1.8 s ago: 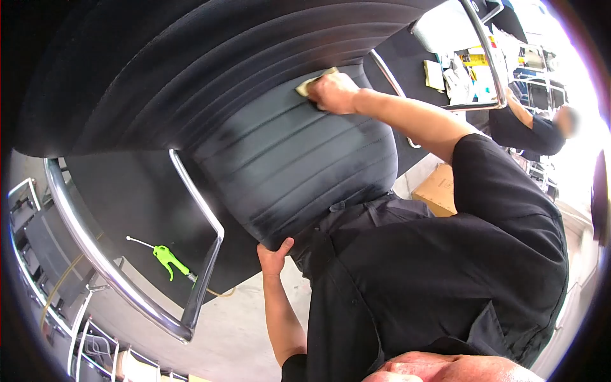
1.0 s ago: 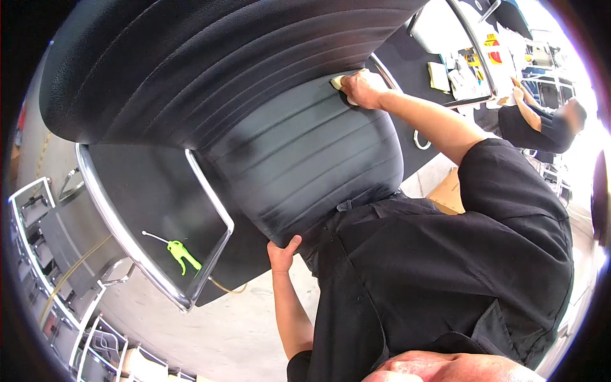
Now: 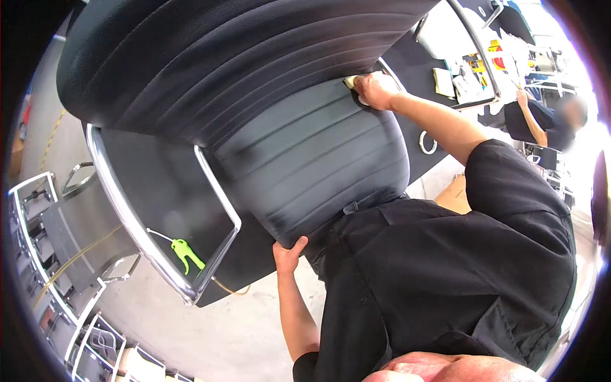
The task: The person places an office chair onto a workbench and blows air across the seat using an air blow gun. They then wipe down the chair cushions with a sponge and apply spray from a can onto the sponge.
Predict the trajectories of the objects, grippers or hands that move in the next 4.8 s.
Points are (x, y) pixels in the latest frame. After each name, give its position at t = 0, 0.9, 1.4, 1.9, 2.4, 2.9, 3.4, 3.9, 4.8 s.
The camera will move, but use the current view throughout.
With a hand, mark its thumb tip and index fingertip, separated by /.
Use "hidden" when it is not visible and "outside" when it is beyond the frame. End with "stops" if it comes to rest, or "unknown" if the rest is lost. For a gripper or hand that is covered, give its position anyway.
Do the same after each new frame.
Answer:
black ribbed office chair with chrome armrests: (289, 98) (285, 101) (282, 103) (286, 100) (283, 100) (284, 105) (287, 109) (276, 118) (286, 135)
pale yellow sponge: (353, 83) (321, 101) (226, 160) (352, 84) (256, 163) (256, 218) (312, 229) (265, 208) (301, 240)
left hand: (305, 236)/(295, 230) (305, 236)/(298, 233) (305, 235)/(297, 234) (304, 236)/(296, 232) (303, 235)/(294, 230) (302, 235)/(294, 230) (311, 248)/(297, 229) (267, 237)/(286, 231) (278, 223)/(277, 220)
right hand: (360, 94)/(361, 90) (325, 118)/(329, 112) (238, 169)/(240, 164) (354, 94)/(359, 89) (266, 180)/(270, 172) (270, 231)/(271, 226) (316, 247)/(316, 239) (269, 231)/(273, 224) (305, 254)/(309, 252)

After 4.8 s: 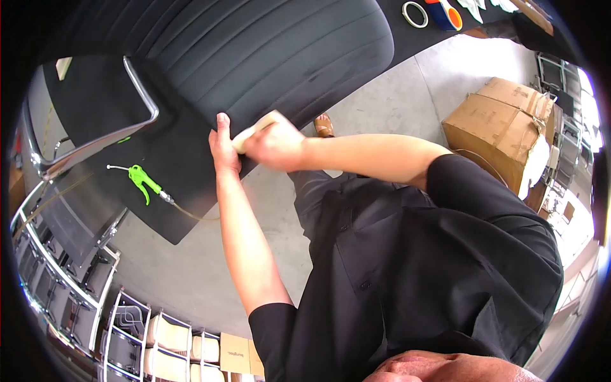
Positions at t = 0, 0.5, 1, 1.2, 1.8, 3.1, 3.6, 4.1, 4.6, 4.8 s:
black ribbed office chair with chrome armrests: (212, 14) (199, 1) outside outside outside outside outside outside (194, 2) (194, 5)
pale yellow sponge: (254, 131) (359, 40) (325, 62) (386, 33) (349, 63) (261, 89) (349, 13) (280, 48) (260, 59) (218, 84)
left hand: (219, 112)/(229, 116) (215, 117)/(227, 114) (216, 113)/(219, 116) (217, 113)/(217, 118) (216, 112)/(215, 119) (213, 116)/(220, 118) (210, 125)/(226, 131) (210, 124)/(226, 131) (215, 123)/(226, 124) (221, 120)/(225, 119)
right hand: (263, 149)/(266, 145) (343, 62)/(348, 59) (324, 86)/(326, 81) (373, 45)/(378, 42) (343, 89)/(347, 86) (264, 113)/(272, 110) (337, 33)/(346, 34) (278, 73)/(282, 69) (260, 83)/(269, 77) (221, 114)/(226, 105)

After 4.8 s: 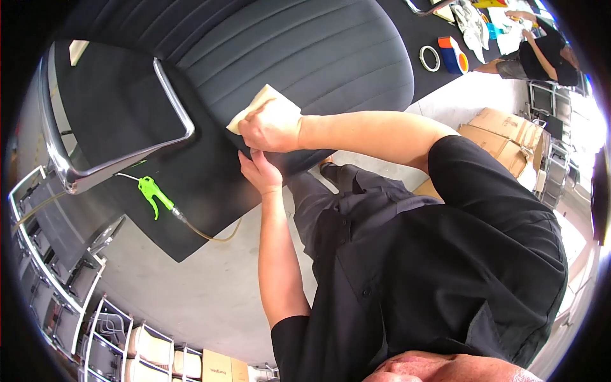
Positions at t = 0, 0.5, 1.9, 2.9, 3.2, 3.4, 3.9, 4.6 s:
black ribbed office chair with chrome armrests: (237, 19) (240, 13) (242, 59) (256, 15) (254, 14) (257, 9) (256, 4) (262, 1)
pale yellow sponge: (253, 108) (251, 84) (316, 166) (389, 103) (322, 145) (353, 120) (314, 124) (369, 80)
right hand: (253, 139)/(260, 130) (256, 110)/(258, 107) (324, 181)/(323, 176) (374, 123)/(381, 121) (326, 163)/(327, 161) (348, 140)/(353, 136) (305, 141)/(314, 140) (352, 82)/(359, 81)

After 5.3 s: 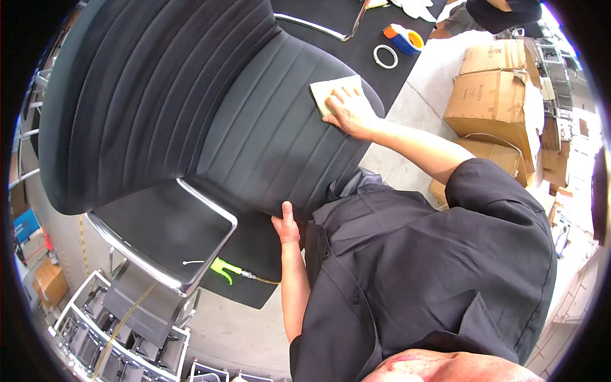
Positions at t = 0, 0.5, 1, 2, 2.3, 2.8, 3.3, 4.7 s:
black ribbed office chair with chrome armrests: (227, 94) (229, 97) (230, 100) (231, 102) (233, 101) (232, 99) (228, 99) (232, 107)
pale yellow sponge: (334, 93) (280, 67) (285, 60) (241, 156) (269, 57) (223, 155) (231, 150) (367, 103)
right hand: (323, 116)/(329, 103) (269, 88)/(277, 84) (284, 77)/(288, 71) (254, 160)/(257, 156) (270, 72)/(276, 69) (240, 159)/(238, 158) (247, 157)/(246, 155) (363, 111)/(372, 110)

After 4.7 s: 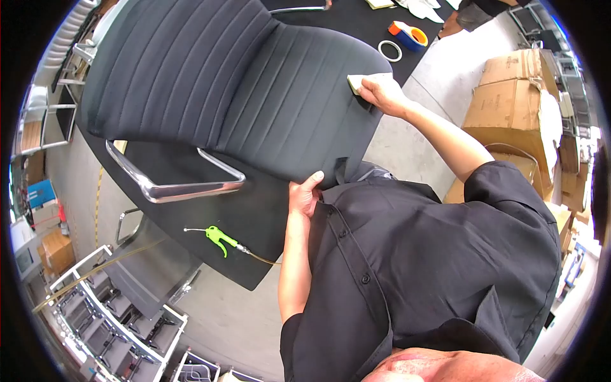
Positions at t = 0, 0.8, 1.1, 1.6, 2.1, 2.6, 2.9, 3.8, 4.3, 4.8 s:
pale yellow sponge: (363, 83) (322, 143) (338, 70) (332, 82) (317, 100) (304, 151) (369, 69) (358, 88) (343, 80) (314, 143)
left hand: (321, 174)/(314, 161) (315, 175)/(308, 155) (316, 174)/(307, 154) (318, 173)/(310, 153) (317, 171)/(309, 154) (316, 176)/(306, 155) (322, 174)/(312, 153) (328, 169)/(324, 163) (314, 168)/(313, 153) (275, 161)/(305, 144)
right hand: (359, 90)/(368, 91) (326, 162)/(335, 157) (342, 89)/(348, 86) (339, 99)/(345, 92) (329, 110)/(336, 105) (317, 148)/(322, 141) (374, 50)/(373, 62) (369, 105)/(358, 95) (358, 96)/(349, 89) (343, 144)/(326, 135)

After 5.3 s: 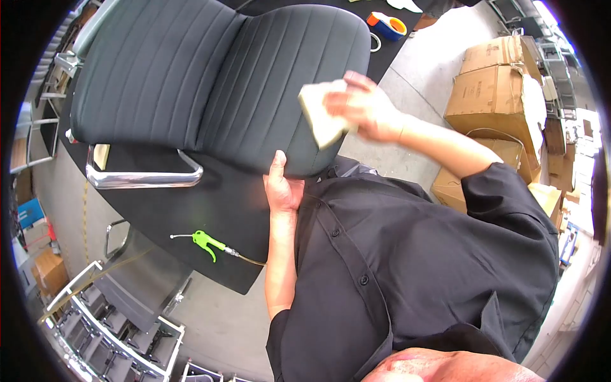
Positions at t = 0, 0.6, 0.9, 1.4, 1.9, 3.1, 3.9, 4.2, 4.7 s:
black ribbed office chair with chrome armrests: (218, 76) (219, 76) (220, 77) (221, 79) (219, 81) (213, 89) (221, 81) (223, 73) (218, 77)
pale yellow sponge: (324, 112) (348, 59) (316, 124) (310, 106) (324, 84) (306, 78) (240, 168) (331, 99) (351, 26)
left hand: (276, 152)/(284, 139) (289, 158)/(285, 143) (290, 167)/(286, 160) (293, 171)/(284, 165) (293, 171)/(285, 166) (295, 173)/(287, 165) (293, 173)/(284, 166) (291, 173)/(282, 166) (288, 175)/(277, 174)
right hand: (356, 116)/(336, 109) (366, 82)/(350, 69) (336, 138)/(322, 124) (323, 118)/(319, 109) (333, 93)/(327, 88) (324, 89)/(313, 83) (260, 165)/(254, 162) (338, 103)/(336, 99) (353, 17)/(354, 17)

